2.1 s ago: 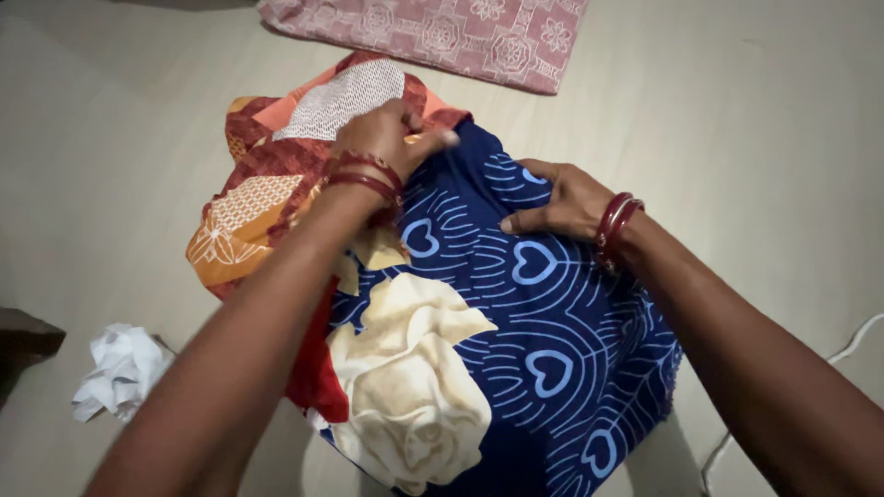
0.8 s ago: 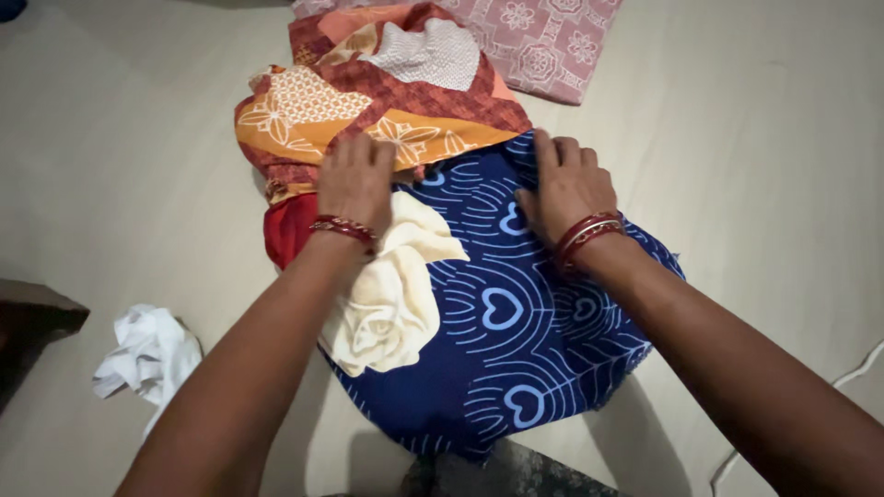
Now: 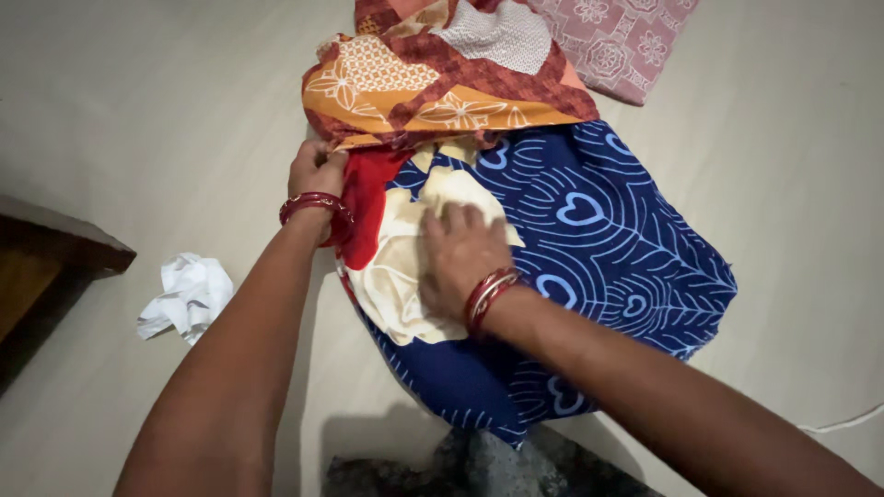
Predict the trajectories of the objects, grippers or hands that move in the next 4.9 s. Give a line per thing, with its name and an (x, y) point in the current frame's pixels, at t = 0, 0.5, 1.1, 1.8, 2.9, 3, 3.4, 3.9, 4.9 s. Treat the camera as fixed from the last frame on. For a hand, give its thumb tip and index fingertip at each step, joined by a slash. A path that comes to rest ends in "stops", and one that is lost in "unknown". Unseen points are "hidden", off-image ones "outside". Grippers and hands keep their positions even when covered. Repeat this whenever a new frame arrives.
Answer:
blue patterned pillow: (525, 262) (560, 251) (844, 269) (870, 340) (841, 258) (796, 256) (640, 296) (676, 329) (688, 334)
orange and maroon patterned pillowcase: (442, 76) (450, 50) (324, 90) (453, 192) (491, 104) (467, 119) (442, 124) (451, 141) (446, 163)
left hand: (343, 153)/(337, 154) (361, 122)/(365, 133) outside outside outside outside (615, 135)/(620, 117) (484, 205)/(483, 175) (475, 272)/(477, 232)
right hand: (414, 285)/(429, 212) (412, 283)/(432, 194) (779, 86)/outside outside/(824, 178) (750, 76)/(730, 27) (745, 93)/(710, 52) (634, 141)/(629, 132) (539, 286)/(560, 237) (526, 365)/(528, 256)

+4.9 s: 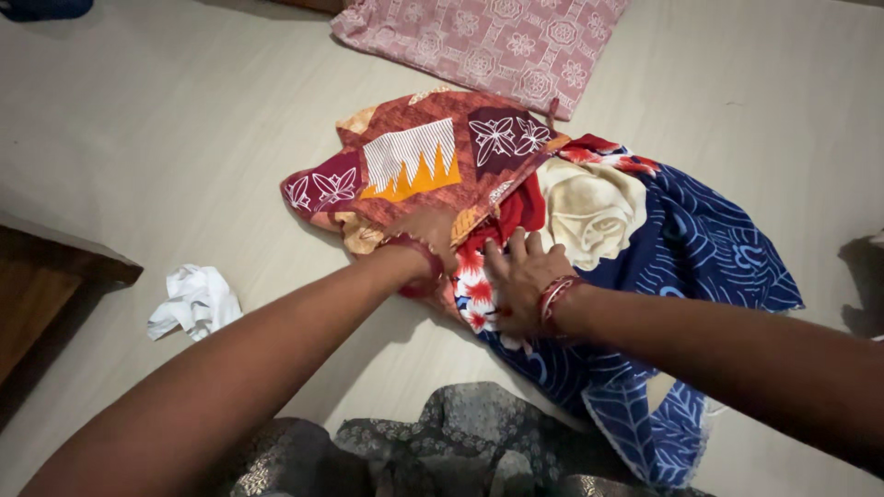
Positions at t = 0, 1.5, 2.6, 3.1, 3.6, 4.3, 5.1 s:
blue patterned pillow: (622, 283) (693, 244) (691, 213) (634, 161) (660, 80) (637, 145) (645, 82)
orange and maroon patterned pillowcase: (421, 173) (357, 88) (387, 141) (358, 146) (379, 153) (329, 146) (427, 208)
left hand: (453, 258)/(452, 227) outside (584, 153)/(595, 67) (542, 116)/(549, 62) (551, 47)/outside (556, 71)/(550, 31) (591, 63)/outside
right hand: (502, 327)/(494, 240) (570, 70)/(590, 40) (649, 126)/(658, 53) (744, 227)/(770, 53) outside (873, 43)/(874, 19) outside

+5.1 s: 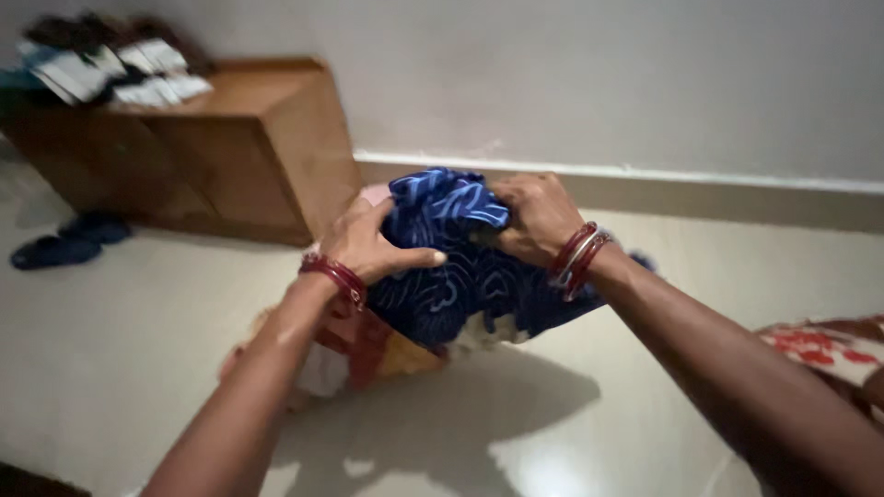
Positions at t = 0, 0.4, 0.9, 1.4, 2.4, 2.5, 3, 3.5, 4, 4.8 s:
blue patterned pillow: (463, 269) (474, 227) (429, 238) (430, 249) (418, 189) (442, 205) (482, 258) (492, 238) (513, 291) (506, 282)
orange and maroon patterned pillowcase: (352, 352) (396, 378) (376, 388) (380, 400) (425, 339) (441, 349) (463, 391) (460, 380) (447, 408) (440, 231)
left hand: (432, 263)/(394, 208) (393, 210)/(370, 189) (317, 228)/(307, 206) (303, 237)/(301, 224) (204, 197)/(270, 175) (216, 199)/(300, 181) (388, 275)/(403, 287) (412, 243)/(422, 249) (427, 254)/(431, 261) (428, 244)/(426, 252)
right hand: (474, 233)/(480, 207) (434, 163)/(451, 112) (525, 319)/(509, 323) (503, 327)/(493, 340) (552, 198)/(556, 206) (557, 209)/(558, 218) (569, 251)/(557, 258) (578, 288)/(567, 295) (554, 263)/(539, 270) (546, 221)/(532, 237)

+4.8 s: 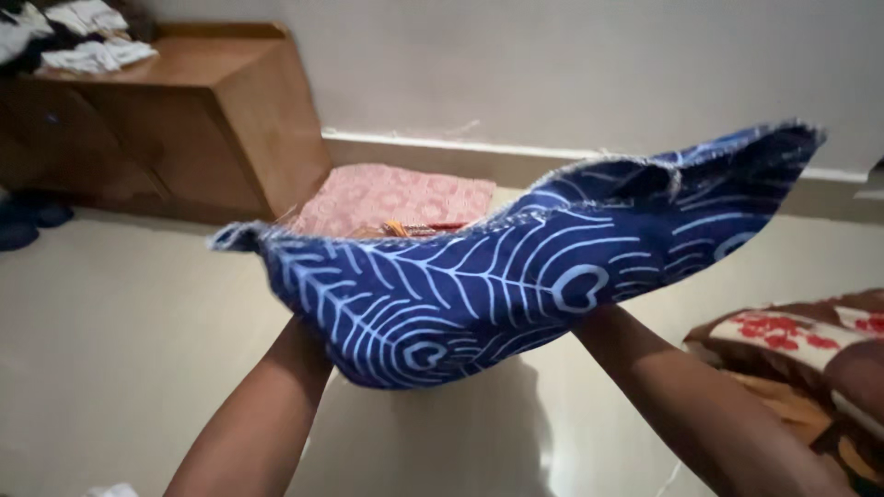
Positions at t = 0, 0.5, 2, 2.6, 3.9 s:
blue patterned pillow: (483, 283) (503, 285) (467, 392) (451, 415) (451, 417)
orange and maroon patterned pillowcase: (414, 229) (405, 202) (408, 280) (410, 289) (414, 292)
left hand: (402, 244)/(399, 251) (349, 186)/(351, 186) (499, 278)/(495, 283) (487, 354)/(493, 347) (343, 363)/(341, 366)
right hand: (526, 219)/(511, 235) (575, 217)/(564, 238) (486, 340)/(500, 323) (471, 330)/(481, 310) (375, 496)/(341, 463)

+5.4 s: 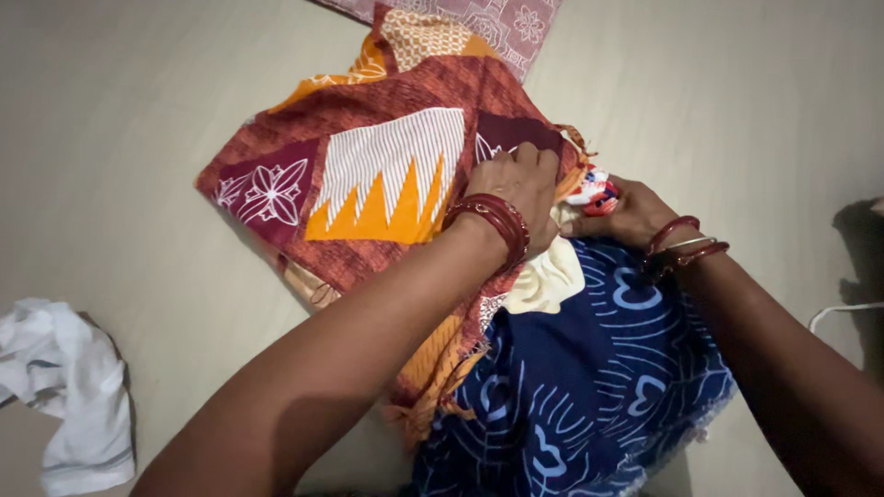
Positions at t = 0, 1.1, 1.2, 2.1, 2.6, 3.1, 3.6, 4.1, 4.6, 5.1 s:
blue patterned pillow: (573, 352) (535, 353) (548, 341) hidden hidden hidden (450, 275) stops
orange and maroon patterned pillowcase: (394, 193) (380, 194) (378, 188) (344, 189) (327, 229) (346, 215) (401, 218) (389, 232) (352, 237) (343, 223)
left hand: (555, 219)/(535, 170) (595, 198)/(589, 189) (586, 200)/(582, 191) (103, 147)/(120, 156) (200, 169)/(209, 187) (93, 111)/(97, 97) (224, 199)/(230, 228) (221, 252)/(214, 258) (263, 173)/(259, 168) (308, 183)/(301, 191)
right hand: (567, 230)/(569, 192) (543, 228)/(533, 214) (551, 226)/(553, 215) (358, 20)/(373, 39) (353, 39)/(357, 44) (367, 13)/(372, 34) outside (472, 112)/(507, 97) (472, 151)/(472, 181) (460, 106)/(471, 116)

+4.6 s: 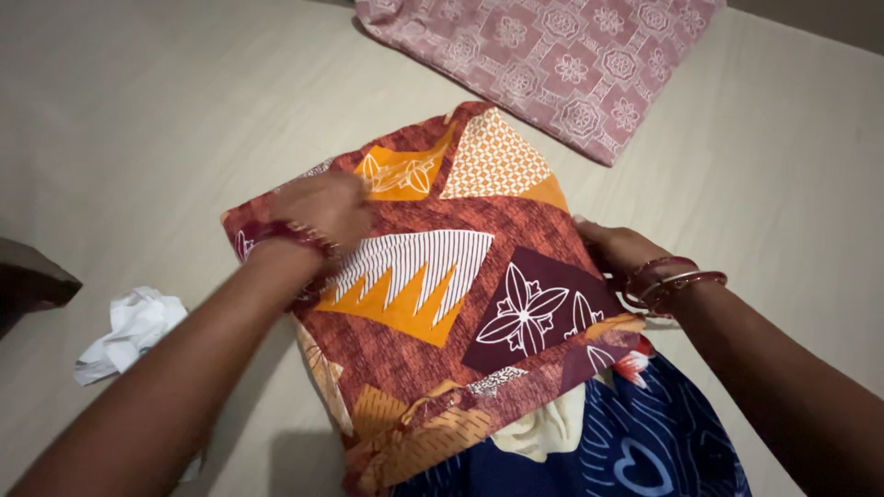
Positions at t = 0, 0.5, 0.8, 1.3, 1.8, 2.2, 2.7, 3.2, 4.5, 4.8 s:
blue patterned pillow: (608, 442) (608, 442) (608, 442) (661, 417) (721, 387) (730, 378) (661, 389) (705, 375) (696, 394) outside
orange and maroon patterned pillowcase: (435, 290) (432, 276) (425, 274) (405, 266) (373, 291) (365, 300) (372, 307) (370, 286) (370, 265) (362, 285)
left hand: (365, 213)/(360, 204) (409, 231)/(398, 237) (528, 258)/(505, 240) (553, 262)/(548, 253) (576, 246)/(567, 231) (544, 212)/(527, 206) (592, 240)/(580, 237) (582, 211)/(561, 203) (608, 221)/(588, 220) (628, 202)/(611, 202)
right hand: (577, 224)/(566, 251) (577, 177)/(582, 187) (609, 228)/(608, 238) (598, 314)/(622, 283) (572, 248)/(599, 194) (553, 279)/(554, 250) (517, 304)/(507, 291) (588, 254)/(619, 233) (614, 305)/(619, 263) (617, 314)/(617, 245)

